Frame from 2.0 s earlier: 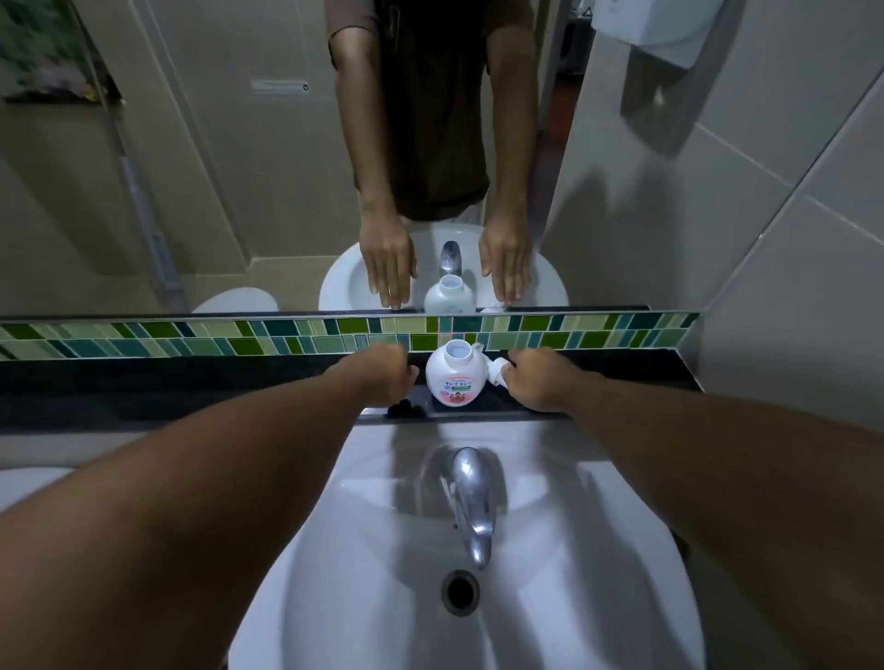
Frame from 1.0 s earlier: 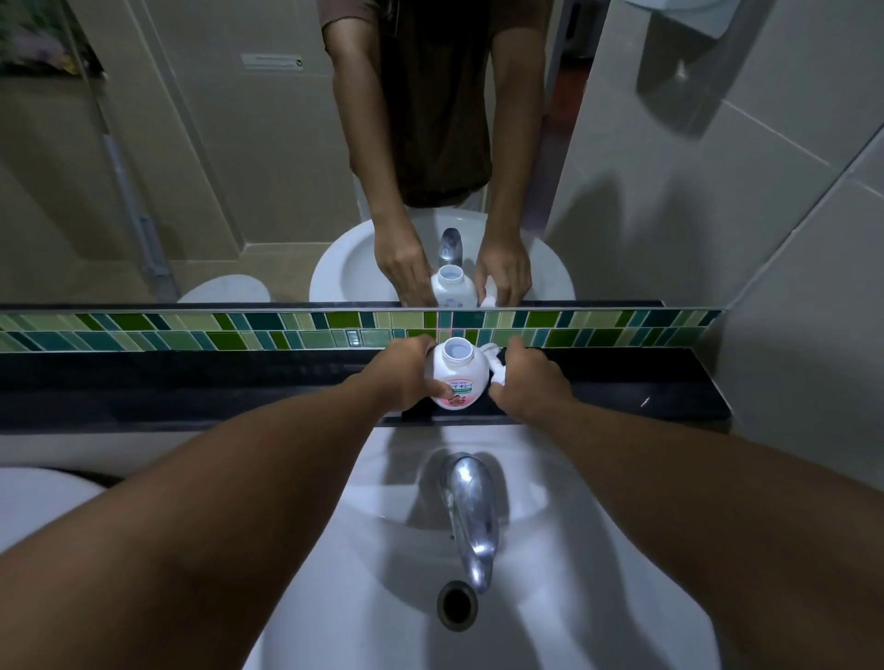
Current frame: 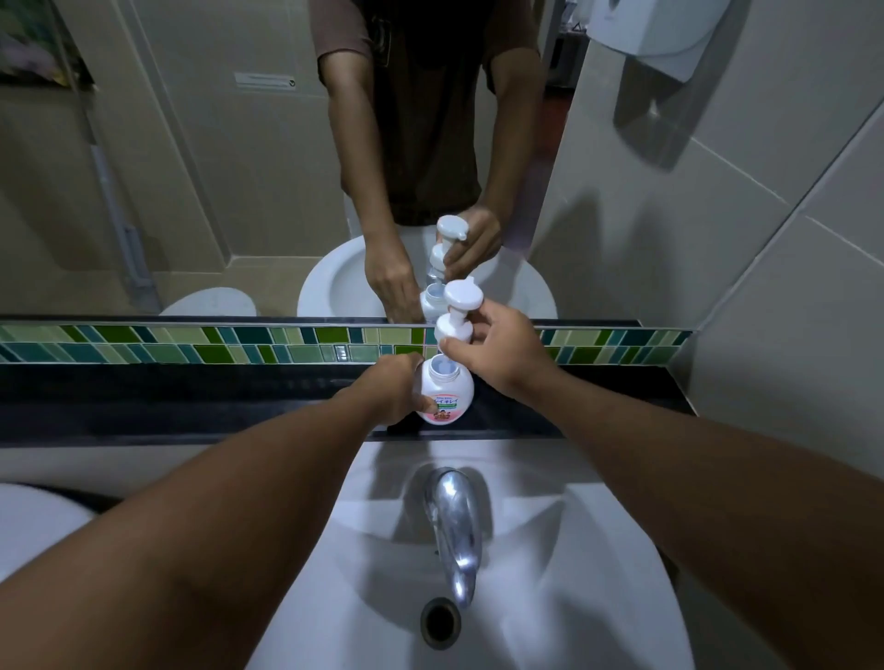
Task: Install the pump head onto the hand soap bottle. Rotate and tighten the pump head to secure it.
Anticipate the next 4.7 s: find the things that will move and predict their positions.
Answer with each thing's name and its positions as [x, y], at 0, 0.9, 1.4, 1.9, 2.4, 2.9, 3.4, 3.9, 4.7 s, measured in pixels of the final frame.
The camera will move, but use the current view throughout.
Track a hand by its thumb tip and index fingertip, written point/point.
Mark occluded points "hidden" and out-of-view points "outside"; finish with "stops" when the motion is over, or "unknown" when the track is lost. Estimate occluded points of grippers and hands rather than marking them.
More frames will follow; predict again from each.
white soap pump head: [457, 312] [444, 352] stops
right hand: [445, 344]/[449, 315] [437, 378]/[444, 343] [416, 380]/[450, 345] [432, 383]/[444, 347] [432, 378]/[446, 355] [427, 372]/[451, 324] [412, 380]/[462, 338] [430, 371]/[446, 358] [423, 376]/[448, 358]

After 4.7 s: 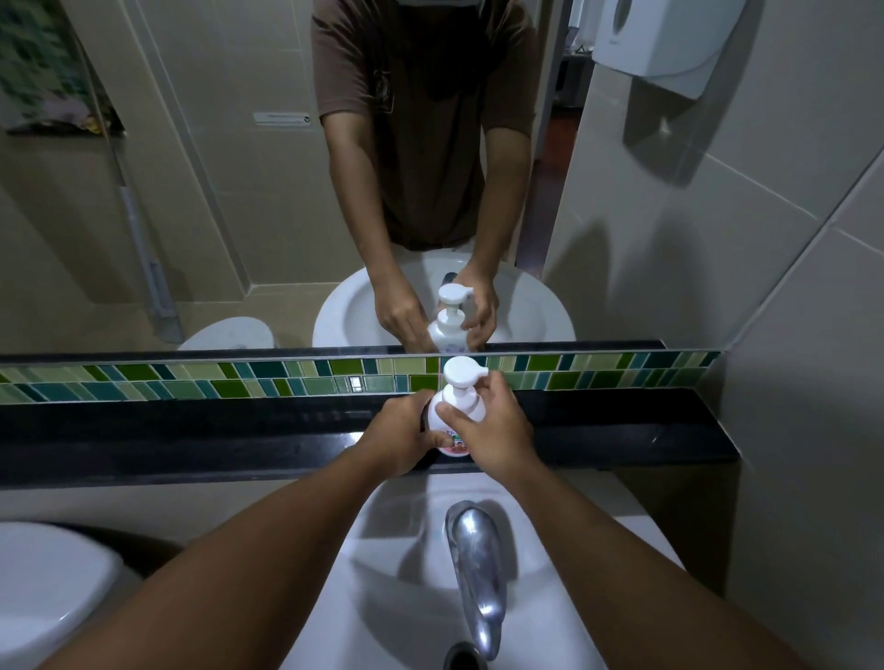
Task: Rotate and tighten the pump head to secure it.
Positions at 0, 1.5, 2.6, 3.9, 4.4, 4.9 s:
right hand: [439, 408]/[464, 388] [443, 407]/[462, 386] [447, 408]/[464, 379] [444, 389]/[475, 329] [450, 373]/[457, 347] [451, 371]/[459, 344]

